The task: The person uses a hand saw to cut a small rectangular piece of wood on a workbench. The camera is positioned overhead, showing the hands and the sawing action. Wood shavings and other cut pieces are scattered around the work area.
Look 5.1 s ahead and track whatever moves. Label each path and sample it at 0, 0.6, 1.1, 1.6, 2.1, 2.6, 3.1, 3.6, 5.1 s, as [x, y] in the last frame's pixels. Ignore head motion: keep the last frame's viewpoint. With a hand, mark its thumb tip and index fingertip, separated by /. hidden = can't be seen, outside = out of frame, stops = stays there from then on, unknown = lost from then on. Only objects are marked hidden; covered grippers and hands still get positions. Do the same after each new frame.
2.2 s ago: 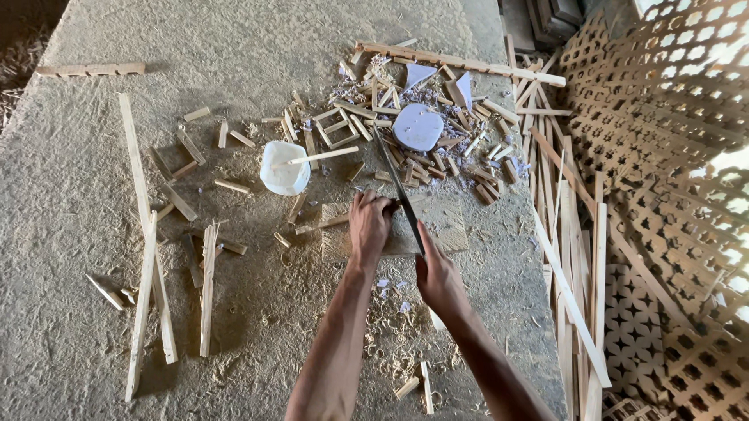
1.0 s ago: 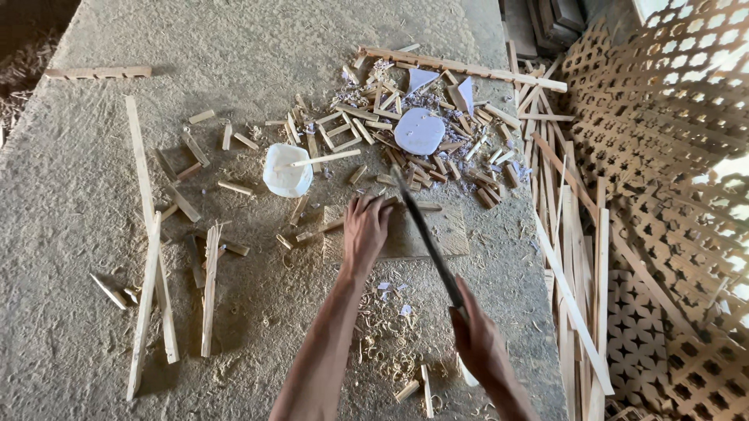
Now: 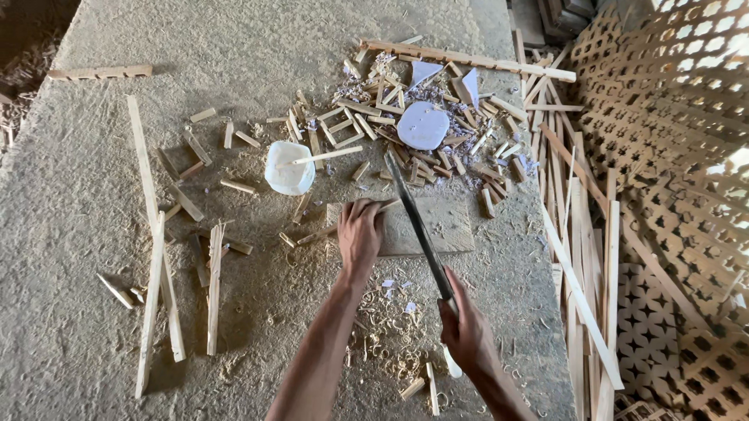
hand saw with white handle: [429, 253] [426, 241] [416, 234] [412, 227] [411, 222] [408, 215] [413, 217] [409, 209] [408, 202]
thin wooden strip: [349, 222] [373, 211] [377, 209] stops
left hand: [385, 213]/[378, 205] [391, 212]/[379, 203] [395, 208]/[390, 201] [399, 205]/[392, 207] stops
right hand: [446, 303]/[451, 272] [436, 290]/[445, 258] [423, 279]/[429, 246] [421, 271]/[426, 241] [419, 268]/[417, 233] [418, 264]/[417, 223] [421, 262]/[420, 225] [417, 253]/[418, 214] [414, 247]/[416, 208]

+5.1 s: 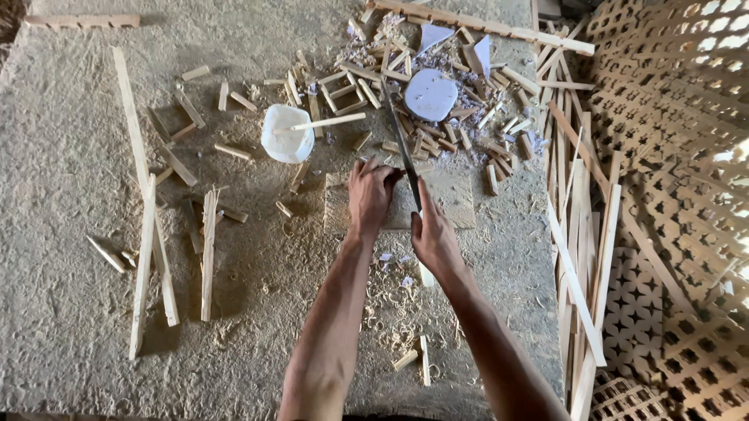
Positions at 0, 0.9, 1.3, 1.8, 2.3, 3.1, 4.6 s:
hand saw with white handle: [411, 173] [414, 188] [415, 185] [414, 192] [413, 183] [417, 189] [417, 200]
right hand: [415, 219]/[419, 179] [417, 236]/[420, 198] [422, 233]/[425, 194] [419, 243]/[421, 204] [415, 235]/[421, 195] [422, 241]/[424, 199] [425, 253]/[422, 211]

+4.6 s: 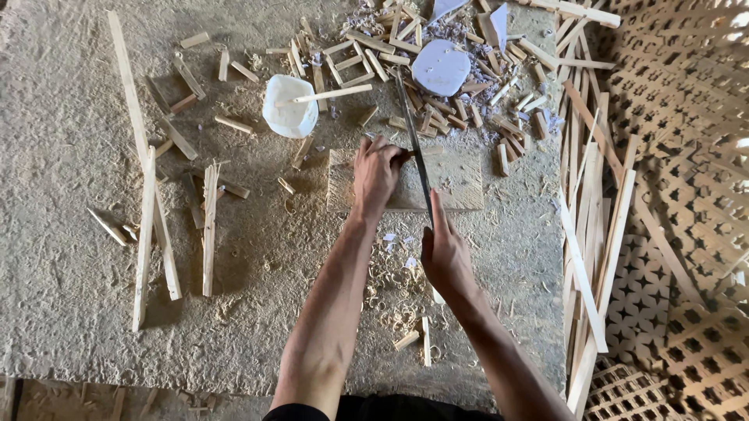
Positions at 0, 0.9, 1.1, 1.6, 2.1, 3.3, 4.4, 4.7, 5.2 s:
hand saw with white handle: [424, 178] [420, 164] [418, 155] [431, 216] [451, 227] [424, 177] [421, 172] [421, 178] [418, 169]
right hand: [430, 233]/[428, 189] [424, 218]/[428, 176] [424, 205]/[427, 165] [436, 273]/[442, 235] [455, 270]/[470, 233] [430, 232]/[442, 204] [423, 222]/[428, 185] [424, 234]/[426, 192] [422, 225]/[424, 182]

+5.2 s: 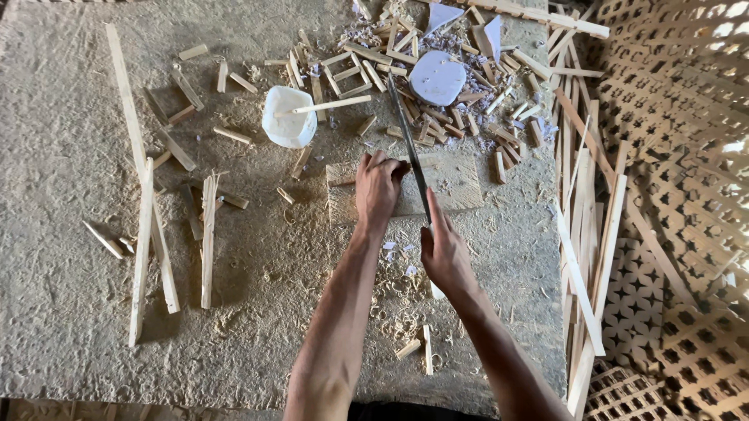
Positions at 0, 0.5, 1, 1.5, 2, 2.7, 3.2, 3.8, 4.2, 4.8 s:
right hand: [425, 234]/[426, 192] [420, 231]/[425, 191] [423, 217]/[426, 178] [421, 216]/[425, 176] [424, 237]/[429, 196] [426, 238]/[431, 196] [421, 225]/[429, 184] [433, 244]/[440, 214] [427, 239]/[435, 202] [425, 241]/[432, 202]

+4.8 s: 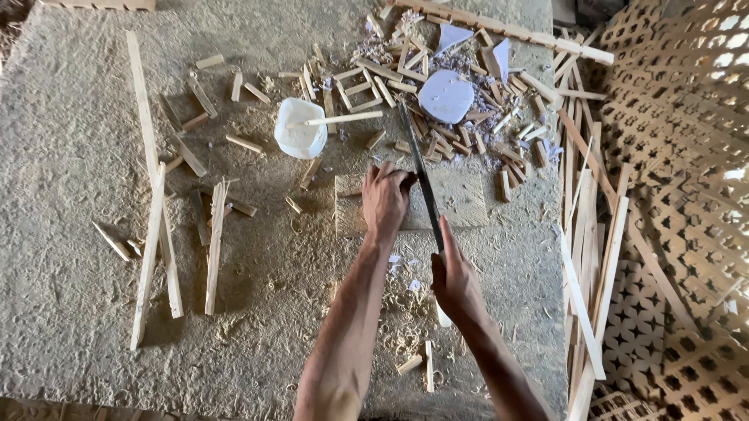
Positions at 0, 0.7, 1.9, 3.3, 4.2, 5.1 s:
hand saw with white handle: [429, 206] [434, 220] [435, 220] [431, 198] [430, 195] [459, 246]
right hand: [432, 257]/[439, 218] [435, 276]/[442, 235] [435, 273]/[443, 235] [432, 249]/[437, 208] [434, 249]/[439, 205] [465, 295]/[479, 254]

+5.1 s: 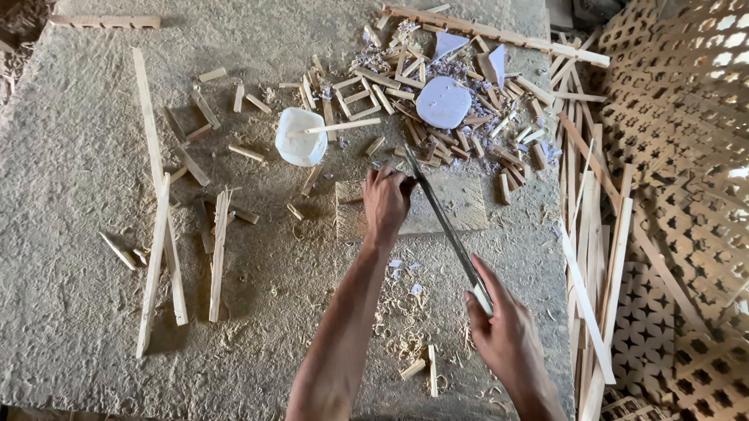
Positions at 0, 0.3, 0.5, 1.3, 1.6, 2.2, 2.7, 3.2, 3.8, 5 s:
hand saw with white handle: [459, 250] [464, 244] [459, 222] [433, 209] [430, 207] [430, 205] [428, 206] [427, 205] [428, 202] [434, 226]
right hand: [465, 299]/[479, 257] [480, 284]/[487, 240] [473, 271]/[486, 229] [435, 254]/[444, 222] [432, 255]/[440, 222] [434, 249]/[442, 217] [433, 255]/[440, 221] [432, 253]/[438, 218] [430, 250]/[436, 215] [439, 277]/[448, 244]

